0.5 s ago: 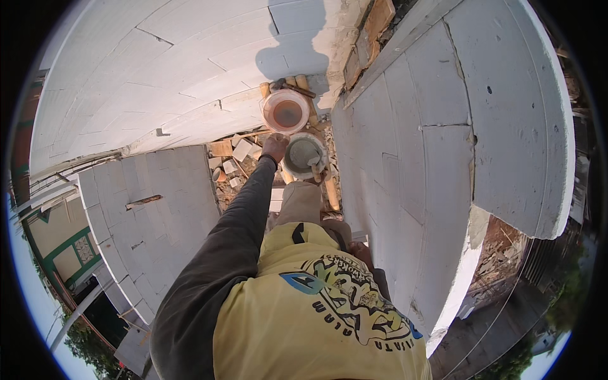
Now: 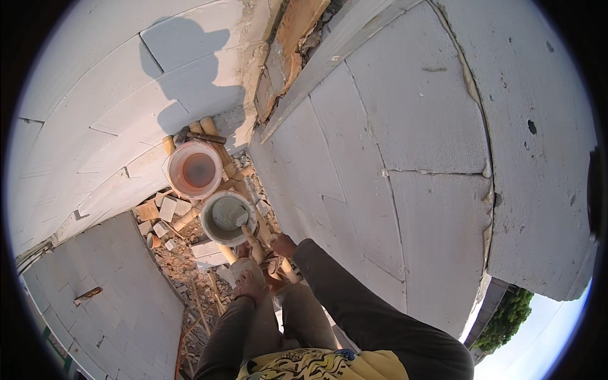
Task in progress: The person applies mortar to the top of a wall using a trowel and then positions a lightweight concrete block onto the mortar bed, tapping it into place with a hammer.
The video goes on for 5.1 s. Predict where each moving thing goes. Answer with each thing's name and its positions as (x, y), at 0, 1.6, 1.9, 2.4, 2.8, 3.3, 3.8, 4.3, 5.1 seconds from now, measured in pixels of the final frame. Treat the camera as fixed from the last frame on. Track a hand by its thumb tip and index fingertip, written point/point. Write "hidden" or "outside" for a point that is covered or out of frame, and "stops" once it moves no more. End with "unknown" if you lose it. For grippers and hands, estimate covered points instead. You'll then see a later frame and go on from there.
hatchet-style hammer with wooden handle: (196, 136) (223, 156) (273, 244) hidden hidden hidden hidden hidden hidden
left hand: (268, 285)/(244, 268) (252, 272)/(231, 256) (255, 263)/(239, 247) unknown
right hand: (267, 238)/(269, 238) (243, 192)/(242, 184) (272, 257)/(269, 242) unknown

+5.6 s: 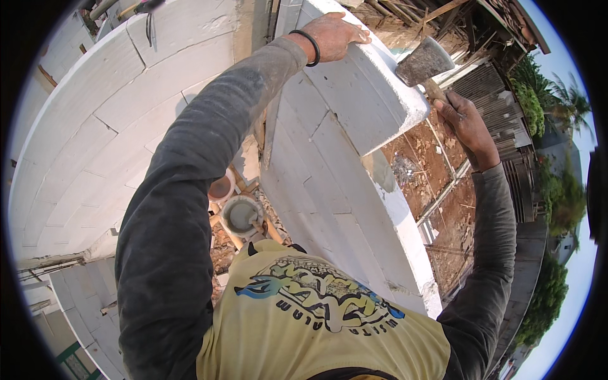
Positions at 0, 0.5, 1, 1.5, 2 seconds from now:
hatchet-style hammer with wooden handle: (428, 83) (411, 25) outside (418, 21) (450, 74)
left hand: (338, 38)/(365, 40) (331, 38)/(355, 28) stops
right hand: (440, 96)/(447, 116) (418, 42)/(428, 60) (358, 3)/(372, 13) (424, 35)/(431, 52) (460, 96)/(462, 113)

